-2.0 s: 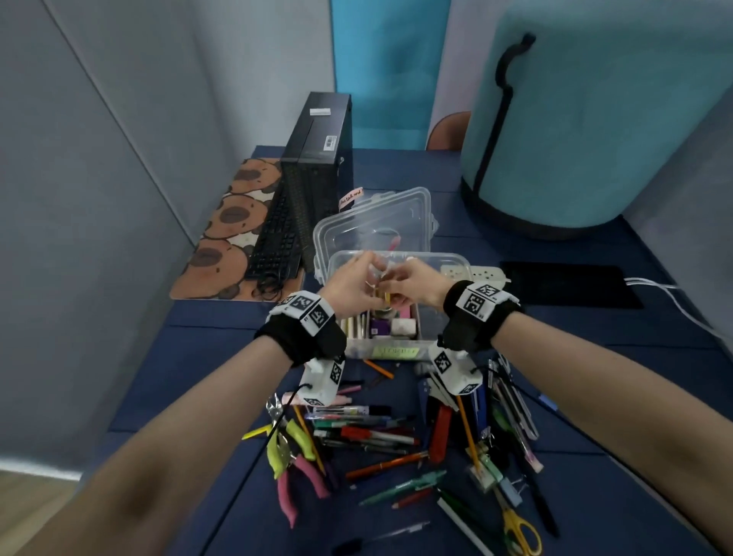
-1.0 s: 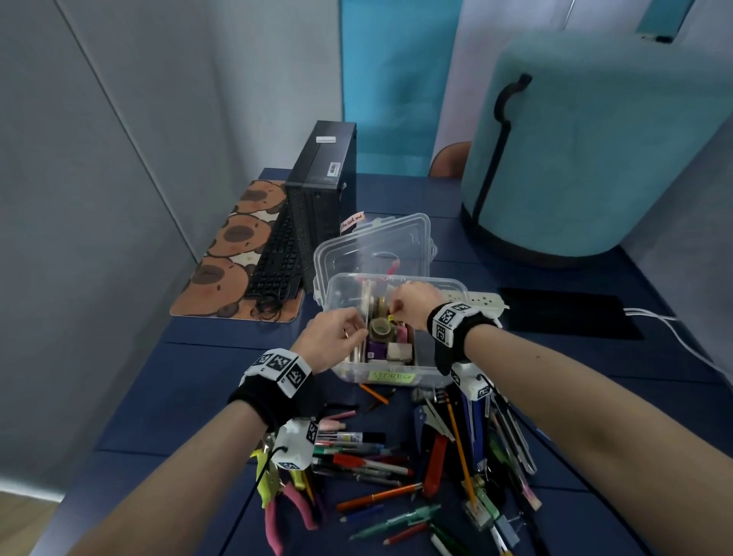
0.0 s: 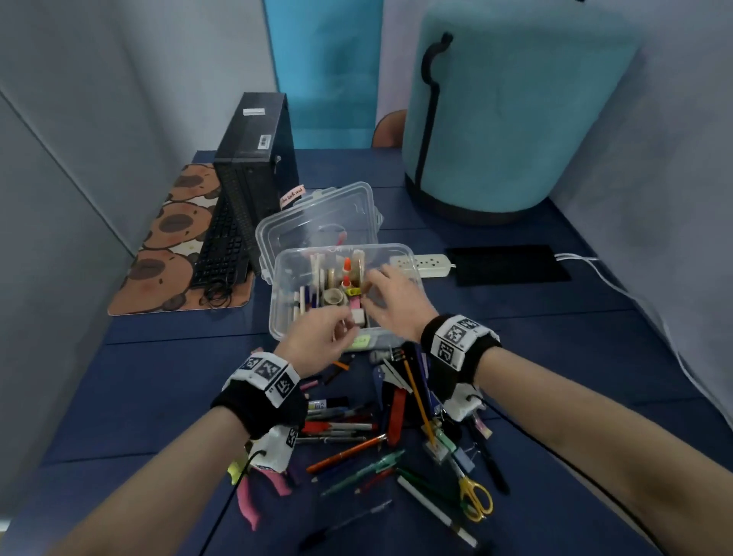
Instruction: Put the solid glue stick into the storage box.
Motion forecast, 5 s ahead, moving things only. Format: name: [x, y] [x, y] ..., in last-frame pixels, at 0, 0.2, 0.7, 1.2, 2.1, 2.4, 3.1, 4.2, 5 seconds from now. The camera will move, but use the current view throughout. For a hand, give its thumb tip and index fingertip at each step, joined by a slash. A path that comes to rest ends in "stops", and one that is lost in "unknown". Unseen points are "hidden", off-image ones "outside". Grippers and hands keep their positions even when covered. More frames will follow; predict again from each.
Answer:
small gold tape roll: [353, 291] [353, 291] [353, 291] [353, 291] hidden hidden [358, 246] hidden hidden
green glue stick: [446, 440] [446, 440] [442, 416] [437, 387] [328, 274] [325, 276] [351, 283] [354, 297] [354, 297]
left hand: [357, 328]/[351, 333] [396, 392]/[396, 382] [408, 438]/[433, 405] [421, 366]/[417, 370] [335, 278]/[325, 270] [334, 277]/[328, 268] [363, 298]/[351, 270] [342, 293]/[339, 284] [334, 289]/[336, 287]
right hand: [363, 300]/[365, 294] [410, 396]/[418, 397] [445, 457]/[444, 428] [425, 400]/[432, 385] [351, 294]/[348, 273] [353, 283]/[346, 274] [359, 243]/[368, 245] [350, 272]/[343, 279] [354, 276]/[348, 283]

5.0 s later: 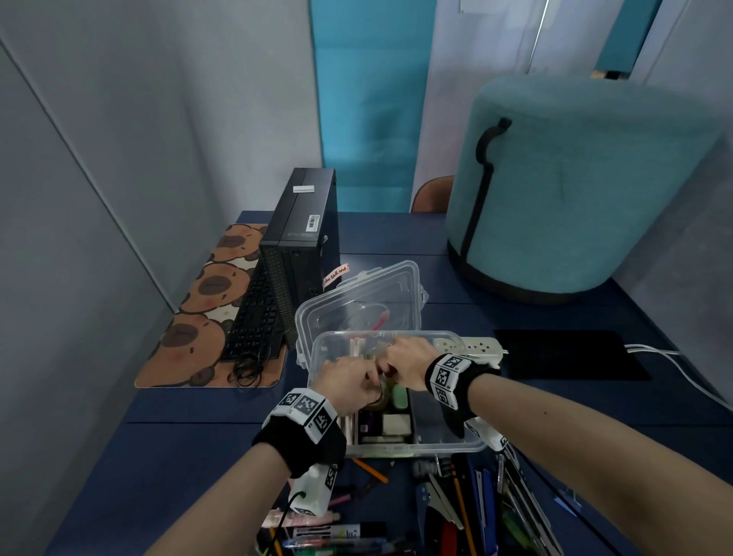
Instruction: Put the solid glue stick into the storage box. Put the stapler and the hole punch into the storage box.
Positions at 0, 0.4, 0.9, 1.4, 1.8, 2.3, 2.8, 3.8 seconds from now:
blue stapler: [484, 504] [484, 504] [484, 504] [484, 504] [484, 504] [484, 504] [484, 504] [506, 487]
left hand: [377, 387]/[379, 382] [380, 387]/[380, 384] [376, 381]/[376, 379] [378, 379]/[378, 379] [373, 376]/[374, 376] [399, 434]/[398, 427] outside/[447, 516] [465, 459]/[470, 481]
right hand: [398, 368]/[391, 376] [398, 368]/[394, 376] [395, 365]/[386, 373] [395, 375]/[393, 382] [390, 370]/[384, 376] [455, 403]/[453, 401] [486, 527]/[487, 520] [496, 509]/[517, 510]

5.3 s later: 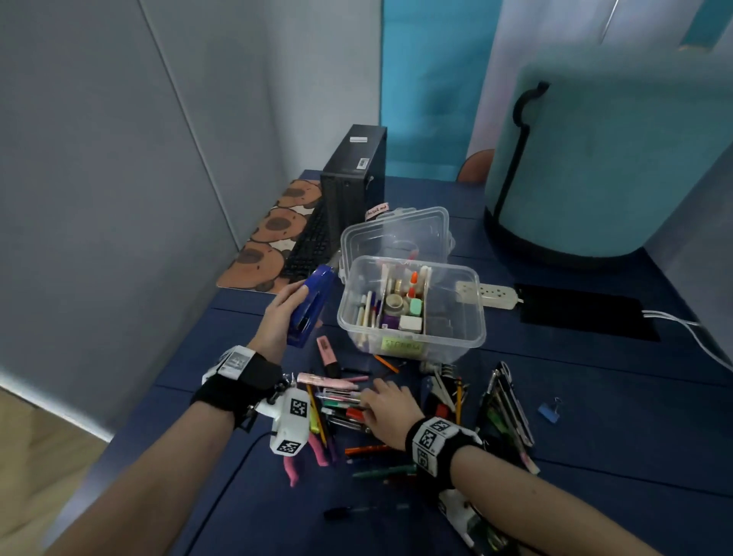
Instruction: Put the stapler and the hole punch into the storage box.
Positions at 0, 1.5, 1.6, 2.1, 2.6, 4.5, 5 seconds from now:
blue stapler: [310, 305] [371, 295] [391, 294] [450, 314] [451, 326] [455, 330] [442, 322]
pink-handled hole punch: [302, 459] [457, 293] [473, 280] [504, 282] [505, 280] [516, 271] [483, 270]
left hand: [306, 289]/[312, 285] [372, 279]/[377, 272] [390, 276]/[398, 276] [475, 306]/[447, 311] [459, 306]/[455, 315] [459, 312]/[453, 315] [444, 268]/[442, 275]
right hand: [368, 408]/[367, 399] [453, 307]/[450, 283] [467, 288]/[462, 273] [494, 296]/[499, 280] [485, 295]/[484, 286] [506, 282]/[493, 285] [466, 284]/[465, 288]

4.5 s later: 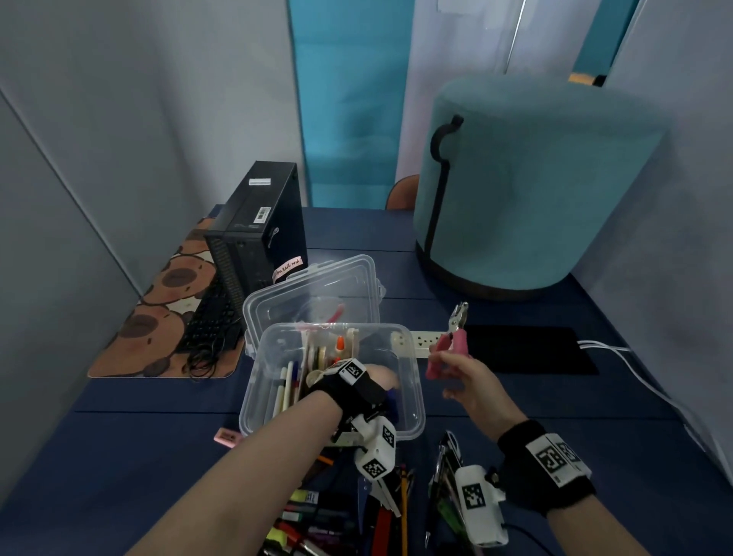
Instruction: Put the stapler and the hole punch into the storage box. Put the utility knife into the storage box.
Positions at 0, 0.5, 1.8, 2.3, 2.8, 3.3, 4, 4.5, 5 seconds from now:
blue stapler: [392, 407] [376, 401] stops
pink-handled hole punch: [450, 344] [414, 345] [359, 412] stops
lime-handled hole punch: [264, 523] [264, 523] [264, 523] [264, 523] [277, 516] [326, 528] [394, 366] [372, 392] [368, 407]
left hand: [394, 385]/[388, 384] [368, 343]/[368, 348] [193, 426]/[190, 438] [196, 555]/[184, 549] [257, 514]/[279, 479] [321, 531]/[330, 505] [397, 413]/[384, 414] [411, 443]/[391, 441] [367, 378]/[370, 372]
right hand: [441, 354]/[427, 357] [395, 362]/[396, 362] [370, 394]/[367, 404] [315, 535]/[321, 523] [322, 545]/[325, 535] [345, 457]/[337, 476] [411, 349]/[413, 362] [382, 366]/[389, 373] [364, 389]/[376, 388]

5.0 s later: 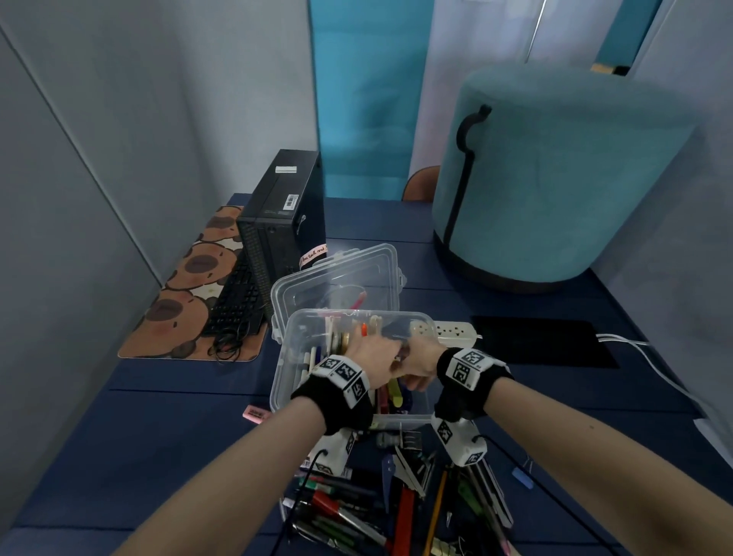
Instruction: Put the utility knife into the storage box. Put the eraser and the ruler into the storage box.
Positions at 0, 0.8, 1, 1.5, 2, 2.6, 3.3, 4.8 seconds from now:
red utility knife: [404, 522] [404, 522] [404, 522] [404, 522] [404, 522] [404, 522] [404, 522] [443, 367]
blue and white utility knives: [400, 473] [400, 473] [400, 473] [400, 473] [400, 473] [400, 473] hidden [364, 317]
left hand: [392, 363]/[395, 358] [392, 372]/[392, 368] [393, 384]/[388, 380] [394, 391]/[378, 384] [397, 396]/[382, 377] [418, 384]/[417, 380] [378, 485]/[403, 463] [351, 306]/[365, 313]
right hand: [388, 375]/[399, 374] [406, 403]/[410, 372] [403, 401]/[409, 374] [412, 401]/[412, 372] [414, 410]/[408, 377] [415, 392]/[410, 400] [468, 524]/[454, 511] [444, 369]/[449, 359]

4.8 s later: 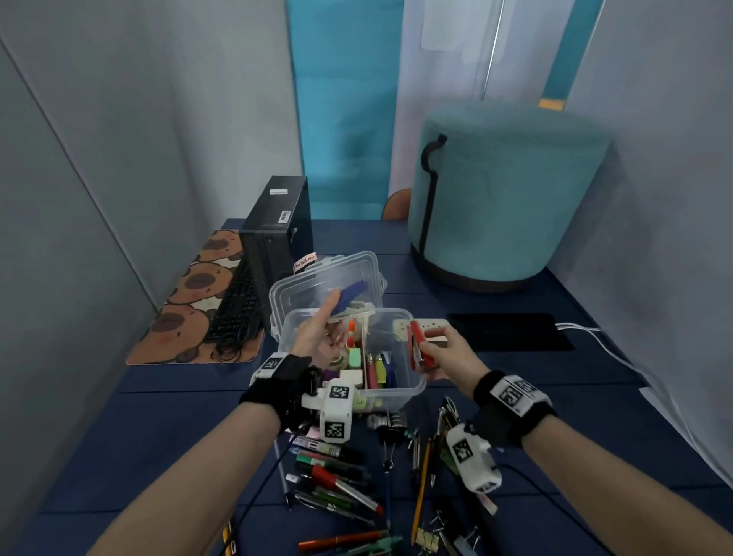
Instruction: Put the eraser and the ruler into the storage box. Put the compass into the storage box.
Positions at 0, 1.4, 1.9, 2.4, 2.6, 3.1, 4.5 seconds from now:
red utility knife: [419, 346] [372, 357] stops
blue and white utility knives: [350, 303] [385, 341] [382, 341] [382, 339] hidden hidden [378, 344]
metal compass: [450, 415] [450, 415] [450, 415] [450, 415] [450, 415] [450, 415] [463, 429]
left hand: [339, 292]/[352, 301] [368, 323]/[372, 333] [381, 354]/[371, 356] [383, 361]/[373, 355] [385, 363]/[365, 362] [372, 343]/[375, 331] [409, 454]/[405, 445]
right hand: [419, 344]/[423, 337] [389, 324]/[394, 325] [390, 328]/[391, 326] [390, 325]/[387, 326] [380, 329]/[383, 333] [381, 330]/[375, 328] [458, 462]/[476, 467]

